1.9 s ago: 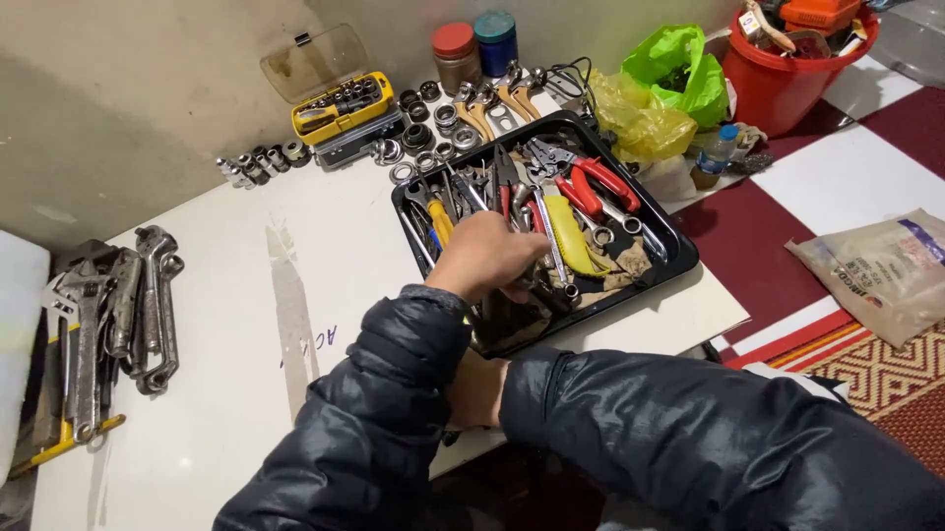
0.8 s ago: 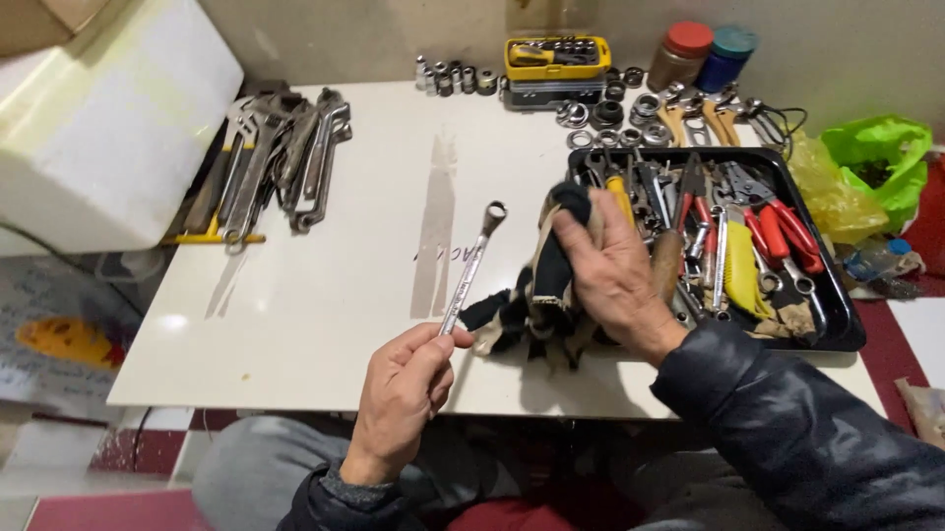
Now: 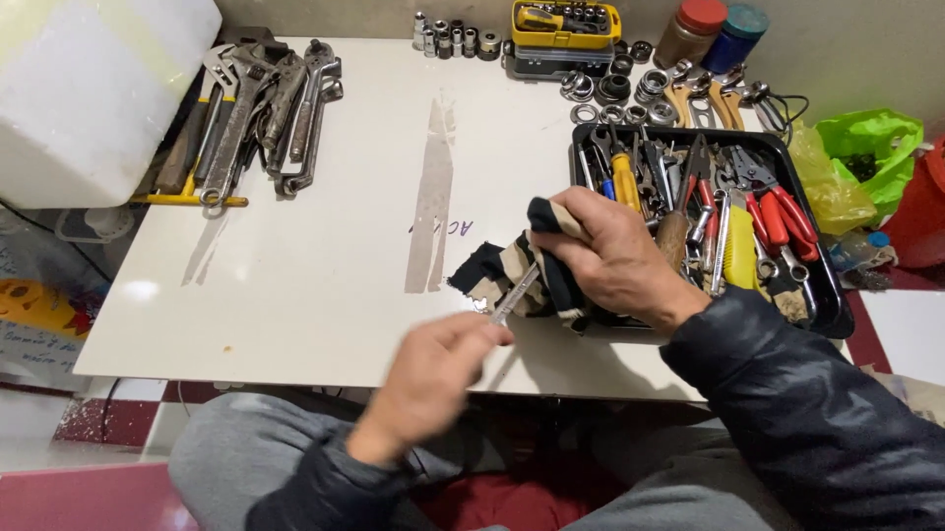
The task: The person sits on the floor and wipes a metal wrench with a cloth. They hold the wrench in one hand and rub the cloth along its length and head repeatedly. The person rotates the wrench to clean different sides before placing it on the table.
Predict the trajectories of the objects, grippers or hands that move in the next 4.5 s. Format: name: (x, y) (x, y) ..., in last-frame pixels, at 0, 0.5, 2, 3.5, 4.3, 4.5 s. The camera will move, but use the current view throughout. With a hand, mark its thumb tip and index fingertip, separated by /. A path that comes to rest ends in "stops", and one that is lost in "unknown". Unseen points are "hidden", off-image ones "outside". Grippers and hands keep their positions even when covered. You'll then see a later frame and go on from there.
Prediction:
silver offset ring wrench: (515, 295) (532, 325) (505, 300) (511, 316) (535, 329) (533, 321)
black and beige striped cloth: (532, 268) (527, 270) (570, 284) (556, 272) (543, 280) (561, 271)
left hand: (493, 331)/(489, 359) (522, 368)/(537, 338) (481, 358)/(488, 331) (487, 350)/(529, 346) (514, 358)/(556, 354) (502, 355)/(543, 349)
right hand: (539, 234)/(551, 235) (542, 234)/(554, 231) (575, 220)/(561, 230) (582, 225)/(553, 215) (550, 240)/(548, 236) (563, 223)/(562, 226)

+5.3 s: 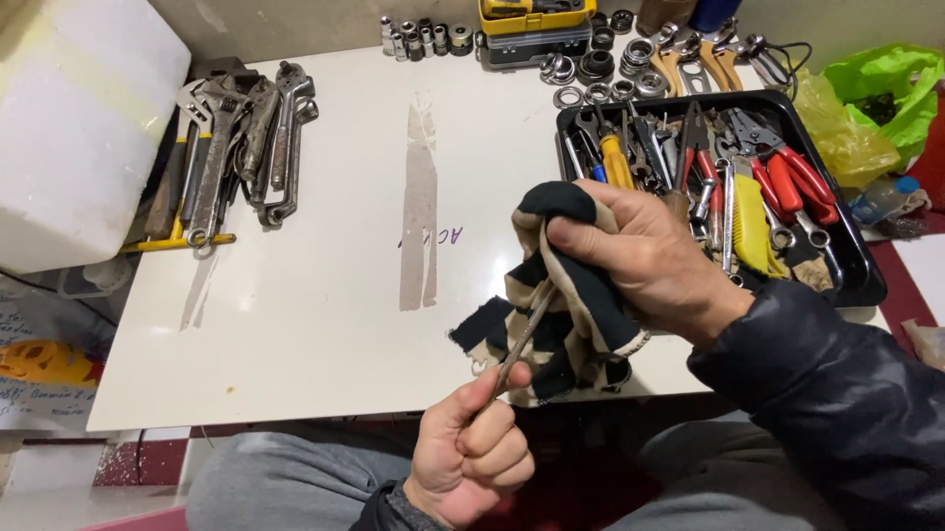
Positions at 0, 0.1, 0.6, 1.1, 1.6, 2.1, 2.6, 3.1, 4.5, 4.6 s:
silver offset ring wrench: (527, 332) (528, 330) (534, 324) (530, 330) (509, 318) (504, 299) (525, 310) (505, 310) (507, 335) (516, 337)
black and beige striped cloth: (564, 295) (565, 295) (563, 295) (554, 296) (564, 295) (574, 254) (559, 286) (572, 305) (545, 302) (558, 298)
left hand: (490, 375)/(530, 374) (493, 372)/(532, 373) (502, 360)/(536, 368) (517, 366)/(553, 380) (475, 353)/(516, 370) (492, 364)/(521, 371) (522, 370)/(507, 360) (486, 363)/(491, 355) (487, 378)/(512, 391) (491, 381)/(517, 395)
right hand: (548, 232)/(526, 225) (548, 225)/(522, 220) (547, 238)/(560, 246) (535, 246)/(534, 245) (547, 246)/(554, 249) (586, 175)/(572, 187) (542, 234)/(579, 242) (546, 260)/(551, 246) (554, 277)/(520, 252) (550, 261)/(545, 256)

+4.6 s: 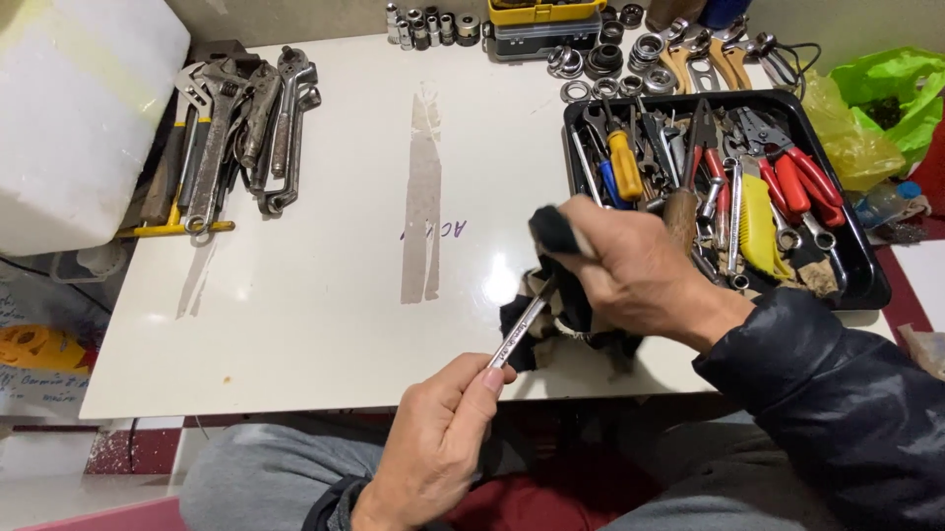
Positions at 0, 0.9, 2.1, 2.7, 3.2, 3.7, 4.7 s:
silver offset ring wrench: (518, 330) (503, 316) (504, 267) (485, 289) (468, 308) (493, 327) (472, 309)
black and beige striped cloth: (561, 292) (568, 293) (533, 292) (511, 311) (512, 286) (508, 280) (512, 278)
left hand: (492, 374)/(518, 389) (486, 385)/(501, 376) (518, 311)/(487, 257) (496, 314)/(494, 319) (459, 348)/(457, 357) (490, 340)/(486, 353) (436, 370)/(435, 385)
right hand: (555, 254)/(549, 248) (562, 249)/(552, 254) (538, 287)/(518, 277) (529, 307)/(511, 292) (555, 271)/(541, 293) (512, 281)/(504, 290) (526, 264)/(509, 274)

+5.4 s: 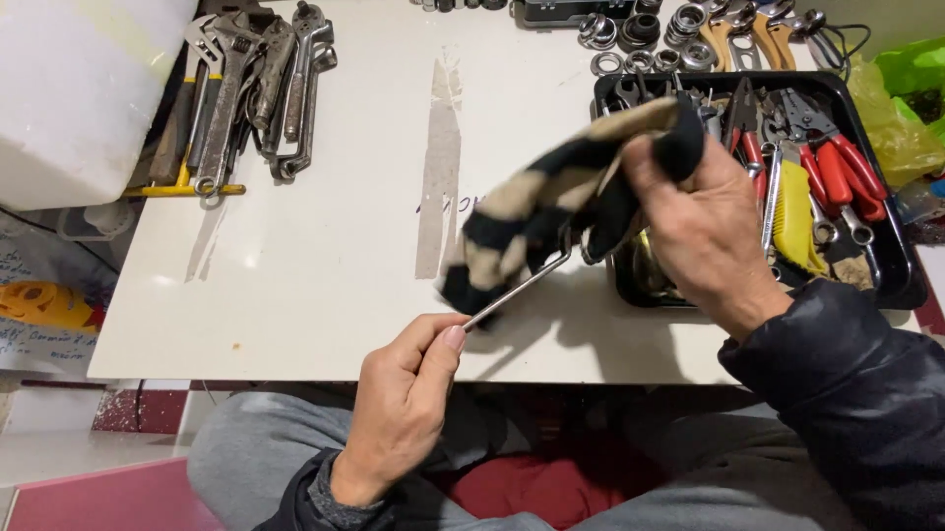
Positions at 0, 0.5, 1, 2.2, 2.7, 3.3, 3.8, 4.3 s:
silver offset ring wrench: (505, 295) (505, 311) (538, 312) (467, 264) (471, 259) (469, 262) (469, 254) (471, 262)
black and beige striped cloth: (569, 192) (528, 245) (571, 256) (518, 252) (506, 220) (498, 224) stops
left hand: (455, 333)/(475, 336) (472, 345)/(479, 329) (518, 354)/(512, 320) (456, 310)/(478, 313) (458, 280)/(482, 294) (452, 278)/(476, 306) stops
right hand: (616, 175)/(590, 154) (558, 259)/(525, 218) (582, 224)/(560, 213) (496, 309)/(483, 282) (501, 241)/(479, 217) (481, 234)/(477, 214) (482, 223)/(479, 199) (481, 231)/(485, 209)

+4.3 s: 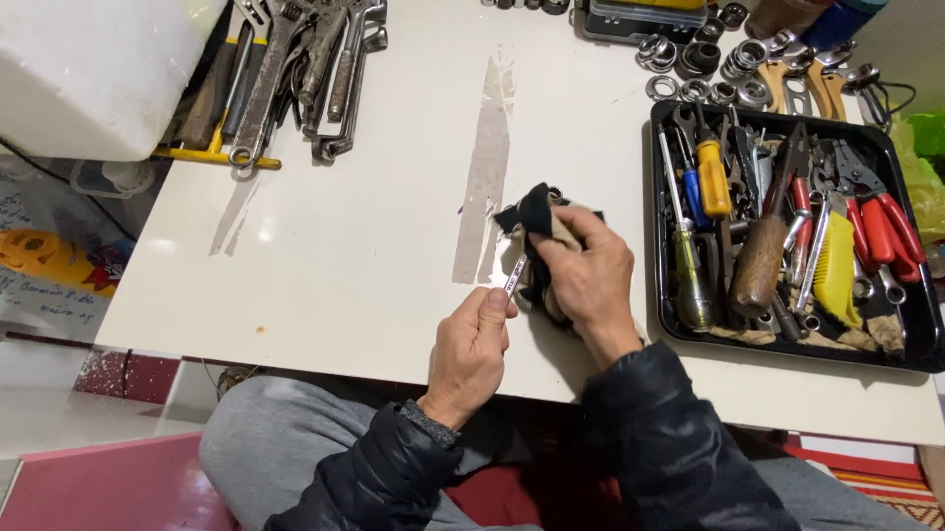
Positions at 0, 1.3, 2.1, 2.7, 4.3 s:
silver offset ring wrench: (515, 274) (499, 271) (495, 291) (546, 307) (532, 313)
black and beige striped cloth: (543, 239) (540, 242) (541, 257) (573, 270) (577, 273)
left hand: (495, 288)/(514, 321) (470, 262)/(501, 296) (479, 287)/(516, 285) (514, 326)/(551, 323) (518, 364)/(516, 329)
right hand: (528, 244)/(534, 222) (519, 237)/(531, 216) (516, 274)/(530, 257) (602, 235)/(599, 225) (582, 247)/(583, 197)

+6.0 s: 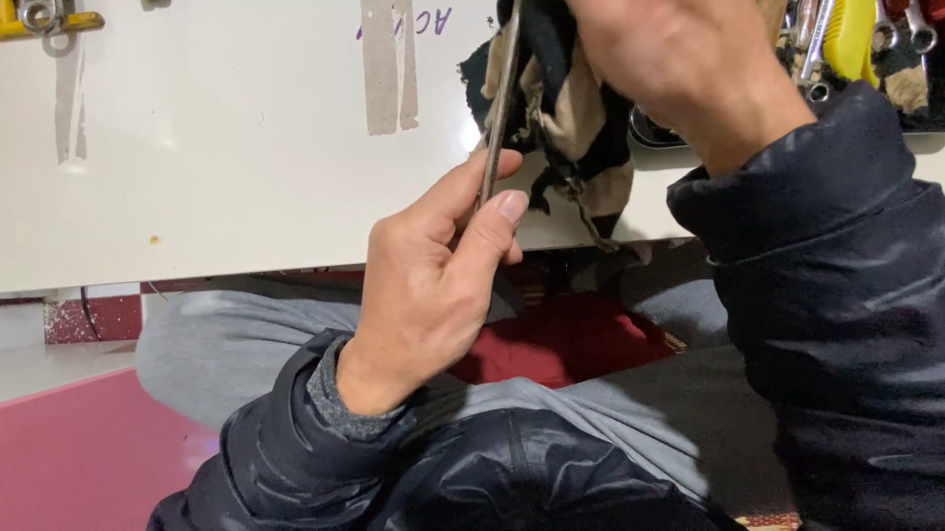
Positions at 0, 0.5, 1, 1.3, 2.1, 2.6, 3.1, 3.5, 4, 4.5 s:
silver offset ring wrench: (501, 111) (471, 101) (518, 120) (474, 113) (534, 141) (561, 171) (564, 181) (553, 198) (521, 196) (522, 198)
black and beige striped cloth: hidden hidden hidden (605, 0) (583, 63) (613, 107) (615, 113) (607, 138) (581, 142) (584, 149)
left hand: (510, 201)/(516, 153) (488, 197)/(494, 150) (512, 214)/(520, 163) (491, 204)/(502, 166) (534, 221)/(541, 183) (559, 247)/(565, 213) (561, 252)/(568, 217) (545, 281)/(562, 246) (523, 281)/(536, 240) (523, 276)/(534, 235)

